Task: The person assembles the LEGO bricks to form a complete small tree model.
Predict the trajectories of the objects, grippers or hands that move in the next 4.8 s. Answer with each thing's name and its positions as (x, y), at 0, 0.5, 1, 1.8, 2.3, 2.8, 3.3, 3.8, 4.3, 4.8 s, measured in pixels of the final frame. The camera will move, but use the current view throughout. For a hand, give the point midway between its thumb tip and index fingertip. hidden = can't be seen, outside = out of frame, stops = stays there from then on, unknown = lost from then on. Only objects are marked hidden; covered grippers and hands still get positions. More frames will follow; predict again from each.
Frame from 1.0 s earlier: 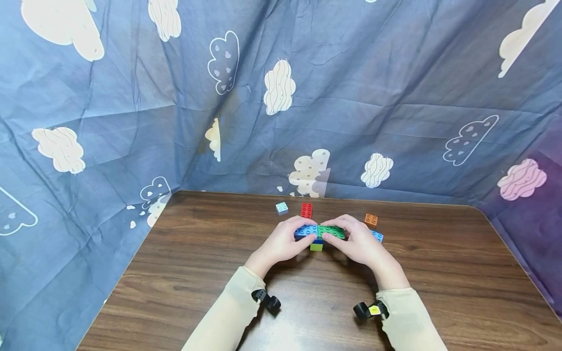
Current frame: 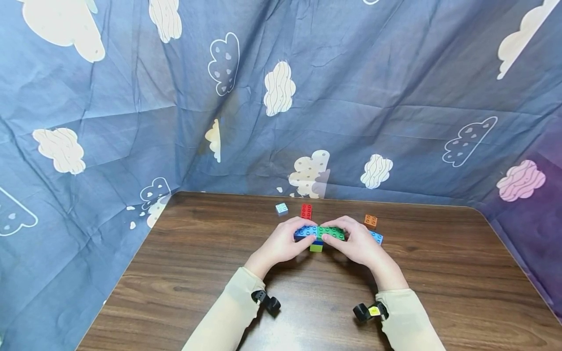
long blue LEGO brick: (376, 237) (376, 237) (376, 237) (376, 237) (376, 237) (376, 237) (376, 237) (376, 237) (367, 235) (364, 229)
right hand: (331, 232) (331, 232) (331, 234) (332, 233) (332, 233) (335, 236) (356, 232) (374, 233) (374, 237) (372, 228)

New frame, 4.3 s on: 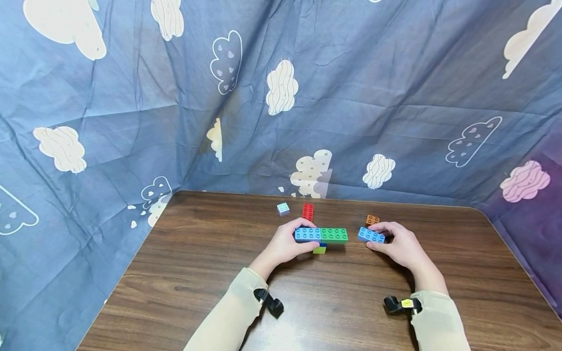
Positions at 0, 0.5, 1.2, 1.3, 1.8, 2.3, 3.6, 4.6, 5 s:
long blue LEGO brick: (371, 236) (369, 230) (352, 224) (350, 224) (338, 220) (326, 221) (316, 230) stops
right hand: (377, 237) (374, 229) (358, 224) (356, 223) (345, 219) (333, 221) (321, 230) stops

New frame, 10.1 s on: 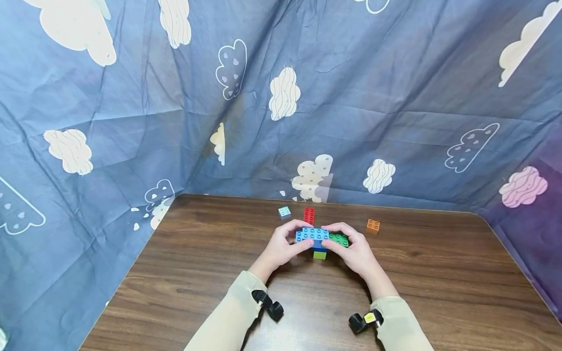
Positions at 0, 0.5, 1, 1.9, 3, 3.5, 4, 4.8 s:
right hand: (332, 235) (337, 233) (373, 226) stops

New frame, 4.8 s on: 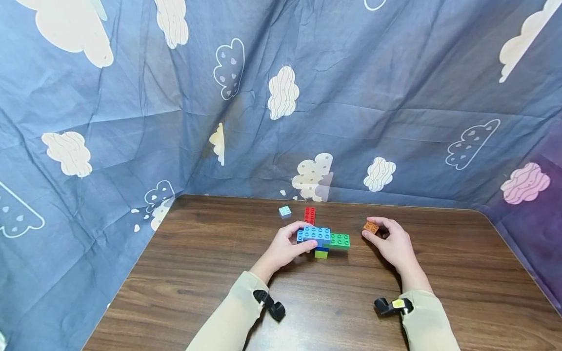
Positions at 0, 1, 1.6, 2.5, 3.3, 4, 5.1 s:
square orange LEGO brick: (371, 227) (366, 214) (353, 222) (338, 234) stops
right hand: (375, 225) (370, 213) (357, 222) (343, 234) stops

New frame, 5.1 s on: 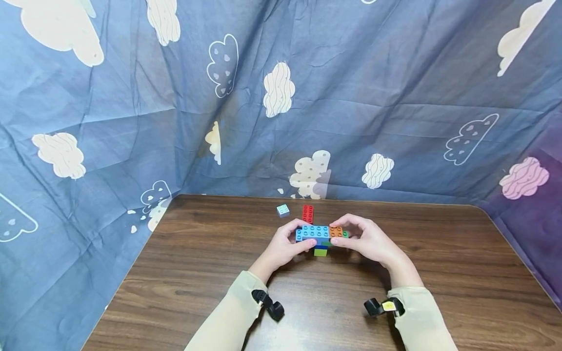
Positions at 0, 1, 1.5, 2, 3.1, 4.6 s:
partly built LEGO tree: (321, 246) (321, 246) (322, 246) (321, 246) (332, 245) (335, 245)
long blue LEGO brick: (315, 232) (316, 233) (316, 232) (315, 233) (327, 232) (330, 232)
square orange LEGO brick: (336, 232) (336, 233) (337, 234) (335, 233) (347, 233) (351, 232)
right hand: (341, 233) (348, 232) (354, 231) (347, 236) (357, 236) (355, 233)

